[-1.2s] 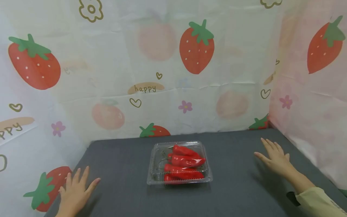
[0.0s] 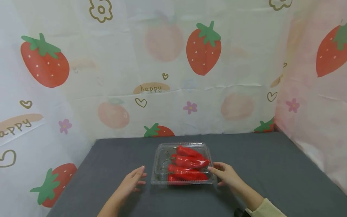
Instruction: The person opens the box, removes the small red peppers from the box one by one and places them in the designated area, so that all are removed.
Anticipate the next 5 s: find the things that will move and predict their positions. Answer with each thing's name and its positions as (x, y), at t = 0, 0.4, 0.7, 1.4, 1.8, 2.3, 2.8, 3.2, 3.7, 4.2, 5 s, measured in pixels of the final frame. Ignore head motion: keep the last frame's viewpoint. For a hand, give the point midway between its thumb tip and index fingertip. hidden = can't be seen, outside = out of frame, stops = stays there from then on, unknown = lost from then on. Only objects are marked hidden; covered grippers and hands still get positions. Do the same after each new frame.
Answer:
clear plastic clamshell box: (183, 165) (179, 165) (175, 166) (172, 167) stops
left hand: (144, 162) (149, 165) (146, 168) (147, 171) (147, 170) (147, 171) (147, 170) (148, 174) (150, 176) (150, 176) (144, 173)
right hand: (206, 161) (201, 163) (197, 165) (195, 168) (194, 167) (195, 177) (196, 177) (194, 177) (195, 177) (195, 177) (196, 174)

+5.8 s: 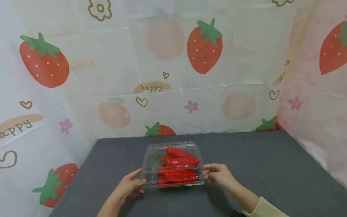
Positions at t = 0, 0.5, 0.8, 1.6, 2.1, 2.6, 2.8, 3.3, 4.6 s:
right hand: (200, 166) (199, 158) (198, 151) (195, 137) (193, 133) (192, 131) (192, 134) (191, 137) (192, 141)

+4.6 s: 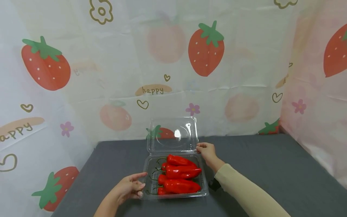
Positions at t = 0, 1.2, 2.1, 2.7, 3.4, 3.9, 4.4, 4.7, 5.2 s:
small red pepper: (182, 172) (182, 172) (182, 172) (182, 172) (182, 176) (182, 174) (186, 165) (196, 162) (212, 158)
right hand: (193, 144) (193, 146) (188, 151) (182, 162) (181, 169) (182, 164) (185, 158) (194, 155) (207, 152)

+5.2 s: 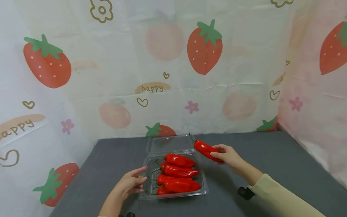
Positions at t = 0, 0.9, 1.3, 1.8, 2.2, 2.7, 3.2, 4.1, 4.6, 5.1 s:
small red pepper: (208, 151) (214, 147) (214, 146) (211, 144) (210, 143) (206, 144) (206, 144) (207, 146) stops

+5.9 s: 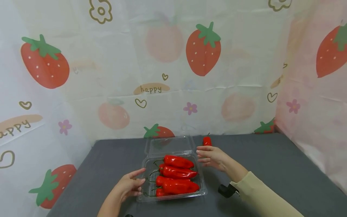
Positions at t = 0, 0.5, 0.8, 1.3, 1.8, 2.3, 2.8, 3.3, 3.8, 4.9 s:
small red pepper: (180, 187) (180, 187) (180, 187) (180, 187) (180, 186) (180, 187) (182, 176) (186, 170) (193, 161) (210, 148)
right hand: (194, 147) (182, 158) (179, 165) (178, 174) (178, 178) (177, 178) (179, 169) (181, 164) (188, 155) (202, 143)

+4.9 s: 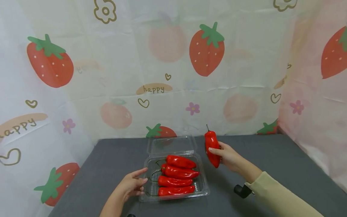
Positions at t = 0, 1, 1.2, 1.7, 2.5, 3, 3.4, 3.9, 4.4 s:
small red pepper: (213, 149) (226, 144) (227, 144) (225, 144) (224, 148) stops
right hand: (205, 143) (220, 139) (221, 139) (220, 140) (219, 144) (220, 144) (224, 144) (225, 141) (221, 141)

